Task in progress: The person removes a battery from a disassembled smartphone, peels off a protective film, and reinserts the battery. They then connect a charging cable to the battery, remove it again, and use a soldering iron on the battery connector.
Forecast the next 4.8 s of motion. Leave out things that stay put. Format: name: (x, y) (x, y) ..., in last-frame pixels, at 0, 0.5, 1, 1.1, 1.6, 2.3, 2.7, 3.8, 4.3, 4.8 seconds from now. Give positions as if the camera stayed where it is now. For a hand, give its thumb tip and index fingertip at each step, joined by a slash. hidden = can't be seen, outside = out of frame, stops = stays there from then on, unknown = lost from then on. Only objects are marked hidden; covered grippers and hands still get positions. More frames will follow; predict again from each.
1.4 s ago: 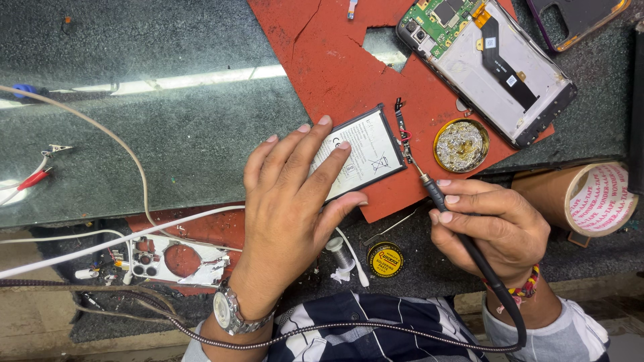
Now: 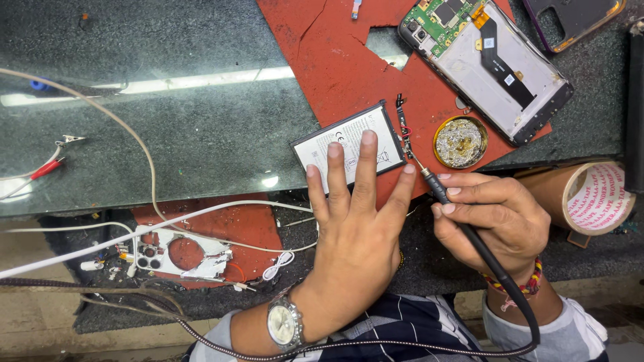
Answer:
black soldering iron: (467, 228) (479, 220) (488, 213) (487, 213) (483, 220) (478, 227) (483, 227) (511, 223) (508, 218) (506, 219)
left hand: (388, 222)/(411, 170) (392, 218)/(411, 165) (399, 215)/(411, 165) (402, 214)/(411, 165) (393, 213)/(411, 166) (395, 211)/(408, 173) (395, 212)/(410, 172) (400, 216)/(408, 176) (404, 217)/(397, 182) (380, 201)/(348, 142)
right hand: (434, 207)/(449, 205) (444, 202)/(462, 198) (453, 197)/(469, 193) (454, 197)/(470, 193) (448, 206)/(465, 199) (443, 210)/(458, 206) (445, 215)/(460, 207) (474, 202)/(496, 200) (473, 196)/(496, 195) (471, 198)/(495, 195)

